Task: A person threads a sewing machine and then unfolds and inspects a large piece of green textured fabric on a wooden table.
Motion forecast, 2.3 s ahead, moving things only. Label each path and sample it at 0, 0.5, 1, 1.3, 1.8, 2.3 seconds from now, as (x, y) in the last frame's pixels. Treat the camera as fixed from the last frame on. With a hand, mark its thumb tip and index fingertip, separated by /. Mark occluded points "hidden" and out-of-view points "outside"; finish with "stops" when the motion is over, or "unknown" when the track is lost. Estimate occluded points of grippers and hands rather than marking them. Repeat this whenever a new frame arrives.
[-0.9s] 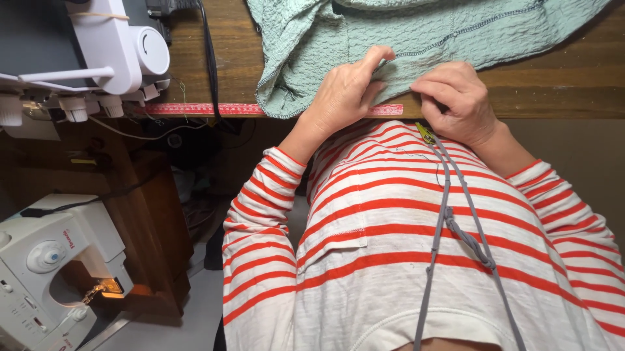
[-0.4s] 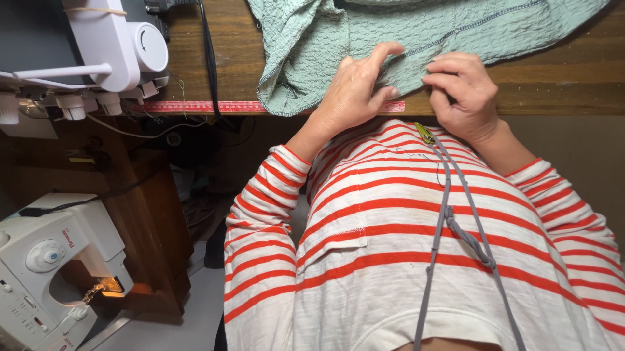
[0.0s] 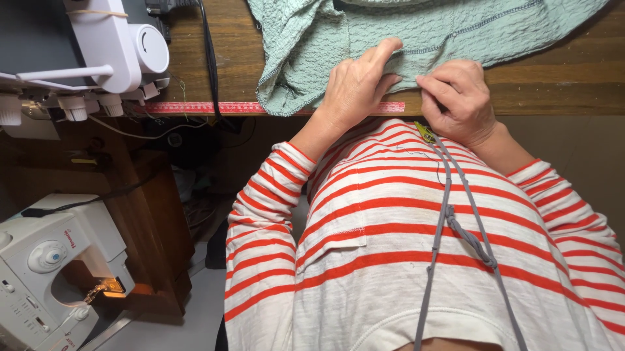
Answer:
green textured fabric: (400, 36) (401, 33) (404, 36) (406, 35) (402, 36) (400, 2)
left hand: (396, 78)/(396, 44) (398, 116)/(410, 93) (406, 107)/(411, 80) (400, 96)/(415, 84) (415, 79)/(402, 71) (427, 111)/(433, 67)
right hand: (426, 84)/(418, 79) (433, 74)/(433, 70) (438, 78)/(439, 73) (425, 79)/(429, 77) (425, 72)/(434, 58) (437, 77)/(447, 46)

